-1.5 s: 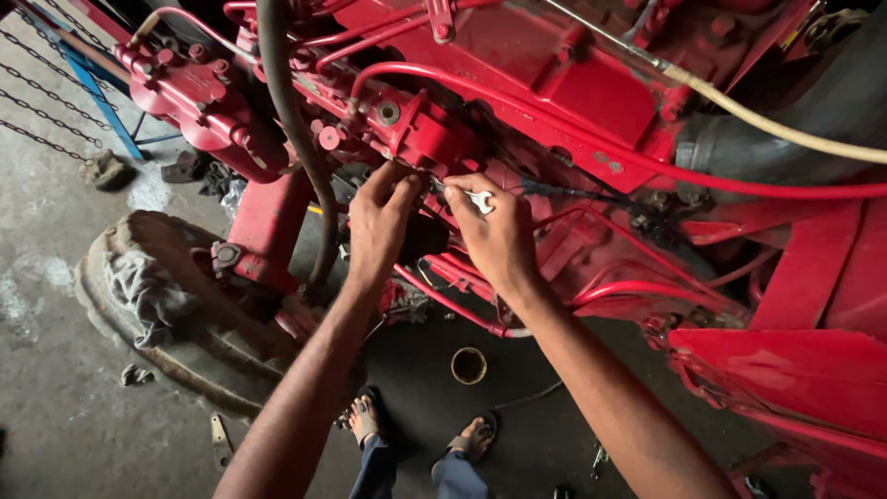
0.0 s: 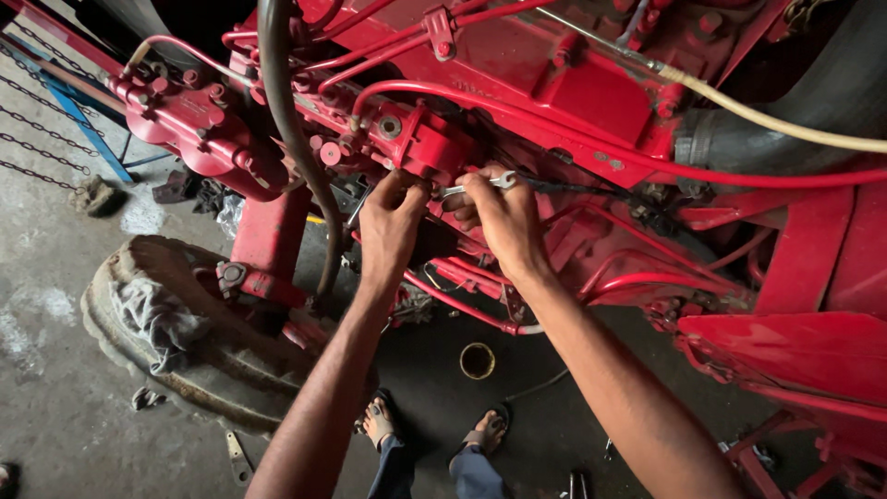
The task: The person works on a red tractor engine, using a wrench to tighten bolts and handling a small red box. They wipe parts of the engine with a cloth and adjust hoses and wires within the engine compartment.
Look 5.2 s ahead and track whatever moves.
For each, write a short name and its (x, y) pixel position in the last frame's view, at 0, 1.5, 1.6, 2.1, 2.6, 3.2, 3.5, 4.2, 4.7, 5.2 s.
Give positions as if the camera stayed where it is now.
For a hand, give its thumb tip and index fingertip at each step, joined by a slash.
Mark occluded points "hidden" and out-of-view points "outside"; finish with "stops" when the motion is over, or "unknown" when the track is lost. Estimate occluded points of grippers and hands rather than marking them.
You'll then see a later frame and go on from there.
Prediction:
small silver open-end wrench: (478, 186) (490, 201) (487, 173) (467, 191) (468, 196) (481, 198) (486, 188) (506, 201) (508, 214) (504, 215)
left hand: (420, 189)/(423, 190) (424, 182)/(437, 182) (430, 182)/(436, 186) (428, 181)/(436, 182) (428, 182)/(435, 181) (431, 187)/(439, 186) (439, 186)/(447, 189) (447, 190)/(457, 180) (453, 194)/(460, 182) (456, 195)/(460, 185)
right hand: (469, 178)/(460, 187) (501, 204)/(498, 162) (494, 190)/(497, 162) (480, 206)/(476, 203) (480, 207)/(473, 201) (500, 205)/(494, 194) (472, 202)/(473, 205) (487, 192)/(474, 190) (496, 195)/(480, 192) (486, 210)/(473, 193)

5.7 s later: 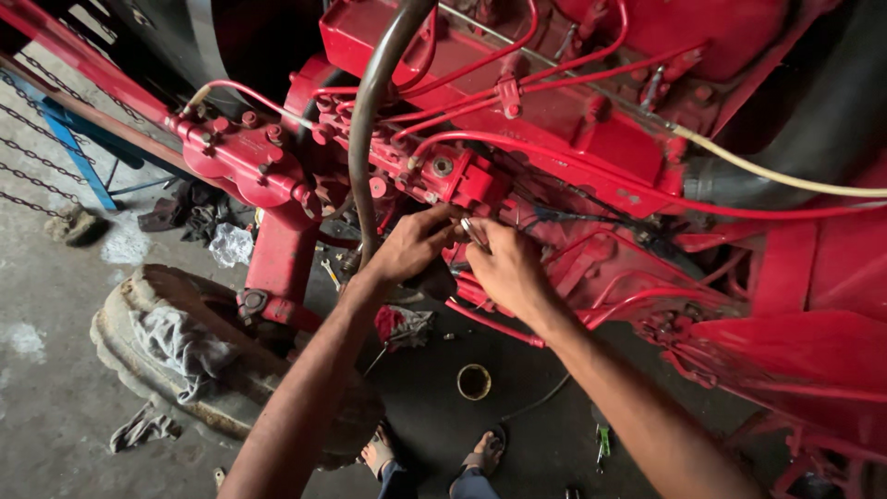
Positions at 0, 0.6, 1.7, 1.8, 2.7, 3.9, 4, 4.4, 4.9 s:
small silver open-end wrench: (474, 236) (498, 223) (496, 251) (496, 253) (495, 253) (512, 241) (512, 239) (511, 230) (501, 230)
right hand: (472, 245)/(465, 230) (483, 232)/(467, 219) (478, 245)/(473, 235) (482, 248)/(472, 229) (480, 244)/(470, 223) (490, 238)/(477, 227) (491, 234)/(479, 226) (487, 233)/(481, 235) (486, 229)/(487, 235)

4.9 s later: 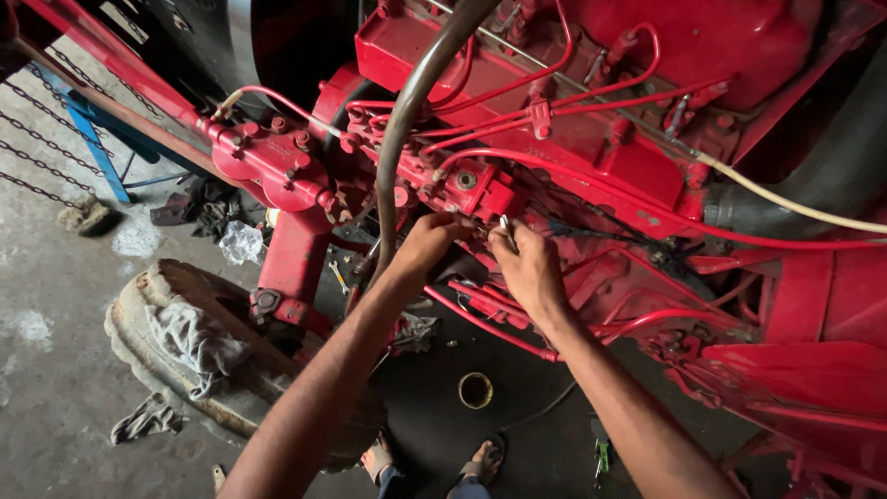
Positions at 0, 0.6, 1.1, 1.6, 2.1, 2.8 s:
small silver open-end wrench: (509, 236) (503, 230) (499, 228) (503, 233) (503, 233) (520, 300)
left hand: (460, 226)/(472, 225) (464, 217)/(476, 230) (462, 220)/(471, 230) (463, 240)/(468, 229) (469, 260)/(472, 222) (480, 261)/(476, 228)
right hand: (494, 234)/(494, 240) (493, 237)/(485, 234) (488, 237)/(480, 234) (489, 237)/(485, 239) (493, 238)/(488, 242) (512, 309)/(501, 313)

